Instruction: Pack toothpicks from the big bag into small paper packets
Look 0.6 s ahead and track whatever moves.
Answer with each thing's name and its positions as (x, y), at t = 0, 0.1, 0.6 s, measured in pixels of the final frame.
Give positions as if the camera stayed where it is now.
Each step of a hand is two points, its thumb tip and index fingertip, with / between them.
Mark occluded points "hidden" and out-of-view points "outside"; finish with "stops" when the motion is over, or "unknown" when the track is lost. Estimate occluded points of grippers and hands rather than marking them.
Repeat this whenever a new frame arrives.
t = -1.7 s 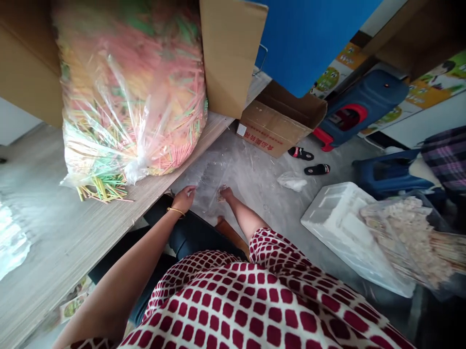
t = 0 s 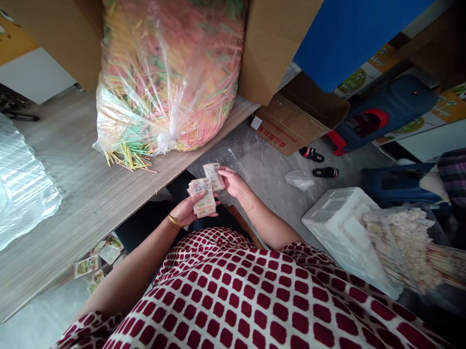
right hand: (218, 171)/(217, 167) (221, 170)/(221, 167) (206, 184)/(208, 180)

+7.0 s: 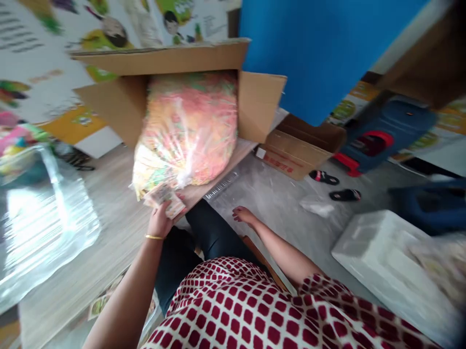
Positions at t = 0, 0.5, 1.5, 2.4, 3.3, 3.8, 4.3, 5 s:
stack of small printed packets: (165, 200) (139, 224) (105, 242) (102, 204) (129, 201) (150, 172) (151, 161) (152, 150)
left hand: (172, 201)/(174, 193) (145, 225)/(158, 210) (115, 243)/(128, 229) (108, 226)/(102, 226) (129, 203)/(133, 201) (142, 181)/(143, 179) (142, 177)/(145, 177) (162, 178)/(153, 164)
right hand: (233, 212)/(232, 213) (144, 210)/(149, 194) (109, 238)/(105, 236) (106, 198)/(104, 196) (124, 192)/(134, 188) (153, 163)/(158, 157) unknown

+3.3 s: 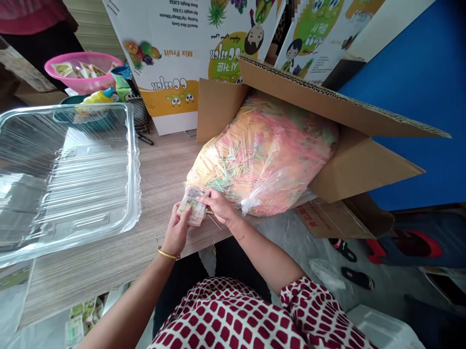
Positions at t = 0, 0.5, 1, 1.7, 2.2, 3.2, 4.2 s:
stack of small printed packets: (193, 206) (237, 192) (231, 175) (226, 158) (225, 160) stops
left hand: (190, 206)/(189, 203) (203, 184)/(203, 181) (202, 178)/(203, 179) (225, 193)/(223, 174) (227, 192)/(224, 175) (212, 191)/(218, 191) (212, 196)/(215, 195)
right hand: (195, 196)/(199, 191) (242, 184)/(243, 177) unknown

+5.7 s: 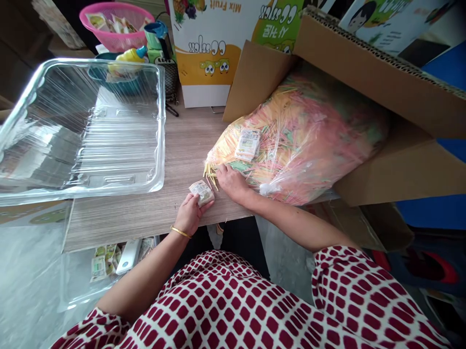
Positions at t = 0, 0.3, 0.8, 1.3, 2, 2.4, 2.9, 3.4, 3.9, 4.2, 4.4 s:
small printed packet: (202, 191) (203, 190) (204, 189) (199, 187) (201, 188) (195, 190) (200, 188) (210, 187) (214, 187) stops
small bunch of colored toothpicks: hidden hidden hidden hidden hidden hidden (226, 171) (224, 175) (222, 180) (223, 182) (225, 178)
left hand: (202, 192)/(203, 189) (203, 191)/(205, 187) (204, 190)/(206, 186) (198, 187)/(201, 182) (198, 189)/(202, 185) (190, 191)/(196, 187) (196, 187)/(200, 184) (207, 185)/(212, 183) (215, 186)/(216, 187) (215, 187)/(216, 188) (216, 186)/(221, 186)
right hand: (224, 177)/(219, 176) (222, 174)/(216, 171) (220, 166)/(215, 166) (228, 150)/(228, 156) (224, 171)/(224, 172) (232, 196)/(229, 187) (225, 172)/(226, 173) unknown

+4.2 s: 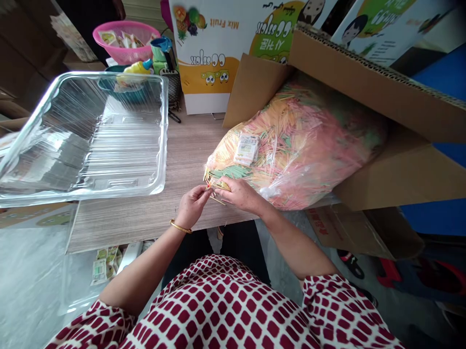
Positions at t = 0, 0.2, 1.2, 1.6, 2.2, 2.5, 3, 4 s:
small printed packet: (211, 190) (213, 190) (224, 182) (221, 182) (206, 179) (205, 185) (208, 185) (205, 182)
small bunch of colored toothpicks: (222, 185) (224, 182) (242, 163) (235, 172) (219, 169) (207, 172) (207, 187) hidden
left hand: (214, 191)/(215, 192) (215, 189)/(220, 189) (219, 188)/(225, 187) (214, 184)/(222, 184) (203, 177)/(214, 178) (204, 179)/(215, 181) (201, 177)/(210, 175) (201, 183)/(210, 181)
right hand: (216, 189)/(221, 191) (219, 185)/(224, 189) (246, 153)/(231, 171) (226, 165)/(217, 175) (211, 165)/(201, 169) (209, 168)/(202, 166) (207, 173)/(204, 171) unknown

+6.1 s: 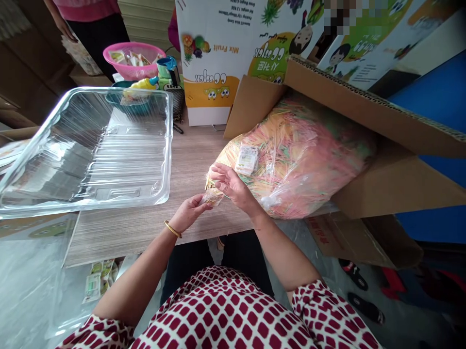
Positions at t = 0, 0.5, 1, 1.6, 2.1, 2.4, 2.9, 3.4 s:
small printed packet: (213, 197) (193, 188) (203, 194) (206, 195) (205, 194) (206, 196) (210, 200) (211, 194)
left hand: (214, 204)/(216, 199) (196, 192)/(198, 188) (197, 194)/(206, 192) (199, 194)/(209, 193) (200, 198)/(209, 196) (199, 195)/(208, 194) (206, 198)/(213, 195) (213, 201)/(215, 195)
right hand: (214, 185)/(212, 170) (216, 202)/(214, 196) (220, 173)/(220, 175) (211, 182)/(212, 182) (212, 187)/(212, 188) (215, 181)/(217, 185) (213, 188)/(204, 185) (214, 186)/(208, 185)

